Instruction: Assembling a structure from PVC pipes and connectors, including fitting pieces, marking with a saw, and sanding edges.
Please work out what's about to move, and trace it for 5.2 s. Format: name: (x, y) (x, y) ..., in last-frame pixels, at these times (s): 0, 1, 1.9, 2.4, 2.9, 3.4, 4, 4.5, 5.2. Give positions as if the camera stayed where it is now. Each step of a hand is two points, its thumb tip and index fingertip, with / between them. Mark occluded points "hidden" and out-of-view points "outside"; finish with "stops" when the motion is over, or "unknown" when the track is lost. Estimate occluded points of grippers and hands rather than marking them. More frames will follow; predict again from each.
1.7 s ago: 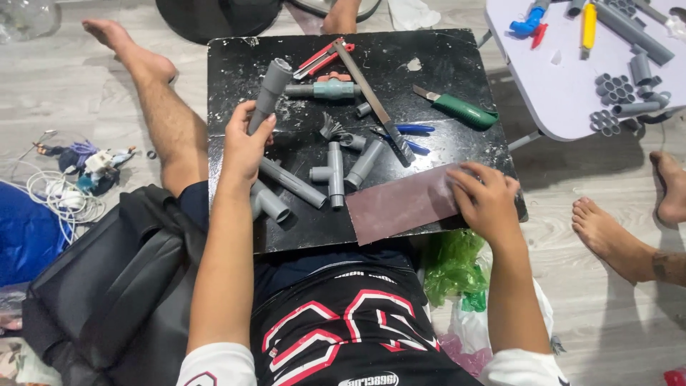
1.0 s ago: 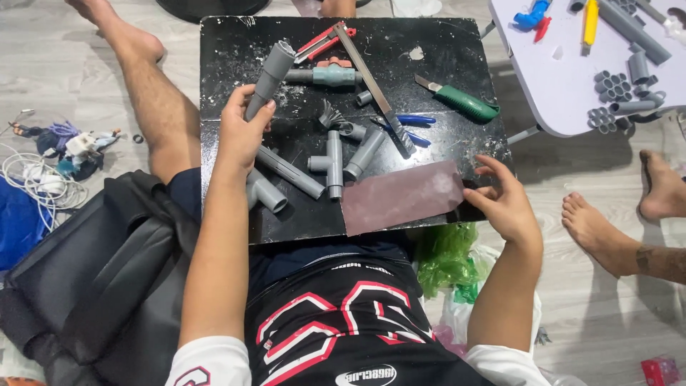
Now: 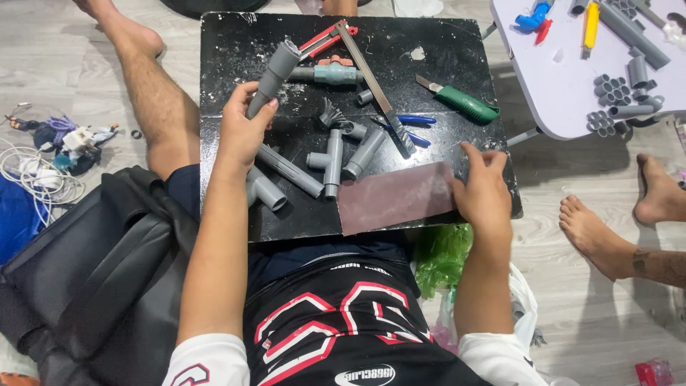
stepped gray PVC pipe assembly: (273, 78) (281, 83) (290, 94) (294, 93) (294, 94) (303, 106) (305, 107) (301, 113) (301, 113)
reddish-brown sandpaper sheet: (398, 198) (396, 198) (393, 199) (399, 184) (398, 162) (395, 164) (391, 160) stops
short gray PVC pipe piece: (355, 131) (391, 128) (380, 182) (383, 162) (366, 156) (369, 143) (370, 140) (370, 136) (375, 134)
gray PVC straight coupler: (363, 152) (366, 153) (357, 146) (357, 146) (359, 121) stops
gray PVC tee fitting: (331, 162) (331, 162) (331, 162) (331, 162) (327, 141) (322, 142) (322, 142) (321, 121) (325, 116)
long gray PVC pipe: (288, 170) (288, 170) (288, 170) (288, 170) (288, 170) (288, 170) (271, 167) (252, 160) (251, 156)
gray PVC tee fitting: (263, 189) (263, 189) (263, 189) (263, 189) (263, 189) (263, 189) (256, 189) stops
left hand: (275, 101)/(267, 87) (279, 105)/(272, 90) (286, 114)/(279, 96) (288, 115)/(283, 97) (287, 116)/(281, 98) (293, 126)/(288, 106) (296, 128)/(292, 108) (347, 158)/(346, 138) (341, 157)/(350, 135)
right hand: (451, 183)/(464, 145) (387, 134)/(391, 92) (378, 197)/(365, 179) (377, 180)/(371, 161) (356, 174)/(356, 153) (355, 153)/(359, 133) (354, 145)/(357, 128) (359, 141)/(360, 125) (362, 139)/(364, 124)

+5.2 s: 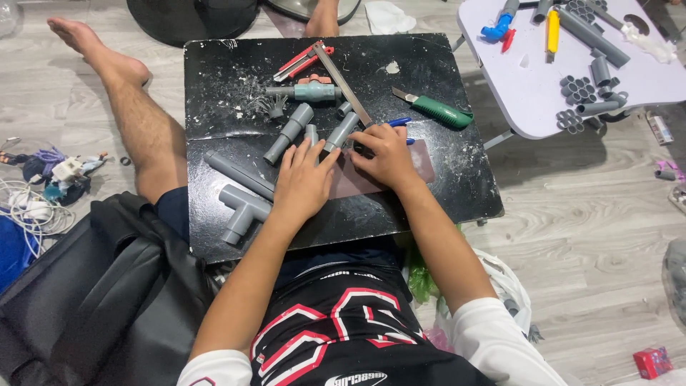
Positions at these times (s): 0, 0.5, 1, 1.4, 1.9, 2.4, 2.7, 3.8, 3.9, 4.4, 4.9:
right hand: (349, 153)/(350, 139) (346, 155)/(347, 136) (347, 159)/(345, 143) (346, 159)/(347, 144) (349, 152)/(350, 137) (348, 152)/(350, 136) (352, 151)/(352, 135) (353, 152)/(353, 137) (358, 145)/(358, 125) (353, 150)/(356, 130) (352, 151)/(354, 132)

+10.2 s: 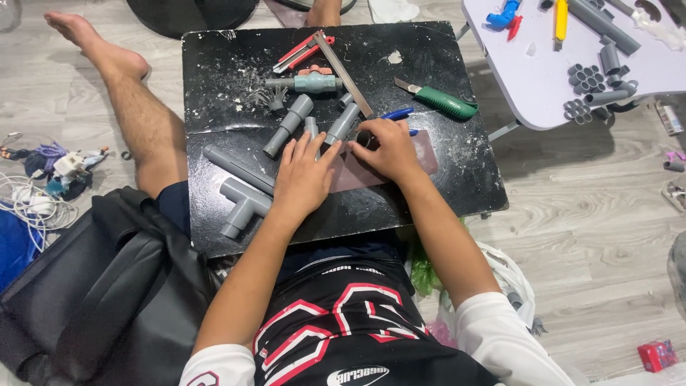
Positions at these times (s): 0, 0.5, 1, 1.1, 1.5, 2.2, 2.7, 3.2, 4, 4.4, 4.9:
right hand: (353, 145)/(359, 130) (347, 153)/(354, 137) (348, 151)/(354, 135) (350, 148)/(358, 134) (353, 144)/(361, 131) (349, 147)/(355, 133) (350, 151)/(354, 136) (349, 155)/(351, 140) (351, 155)/(352, 140) (348, 154)/(352, 140) (346, 158)/(349, 142)

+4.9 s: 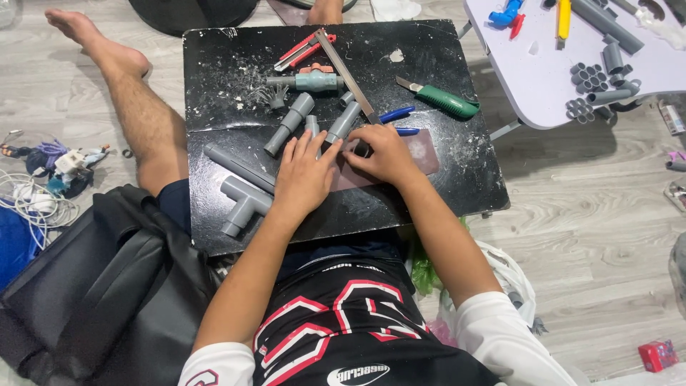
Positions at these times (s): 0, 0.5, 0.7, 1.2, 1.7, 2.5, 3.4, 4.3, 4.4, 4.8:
right hand: (347, 157)/(349, 141) (345, 156)/(347, 141) (349, 147)/(353, 132) (350, 153)/(352, 135) (346, 154)/(348, 138) (347, 154)/(349, 140) (348, 148)/(352, 130) (348, 148)/(355, 127) (347, 153)/(352, 129) (345, 158)/(354, 135)

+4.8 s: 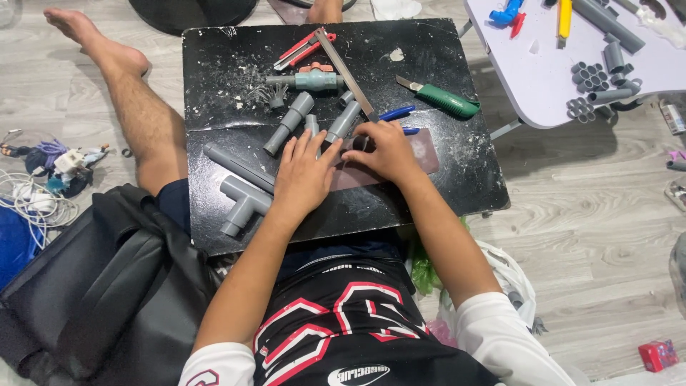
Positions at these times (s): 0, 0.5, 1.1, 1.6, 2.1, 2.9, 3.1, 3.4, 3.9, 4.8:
right hand: (345, 157)/(354, 134) (344, 159)/(348, 136) (347, 148)/(354, 121) (347, 153)/(353, 128) (349, 144)/(354, 133) (353, 140)/(363, 131) (348, 152)/(359, 142) (357, 139)/(368, 131) stops

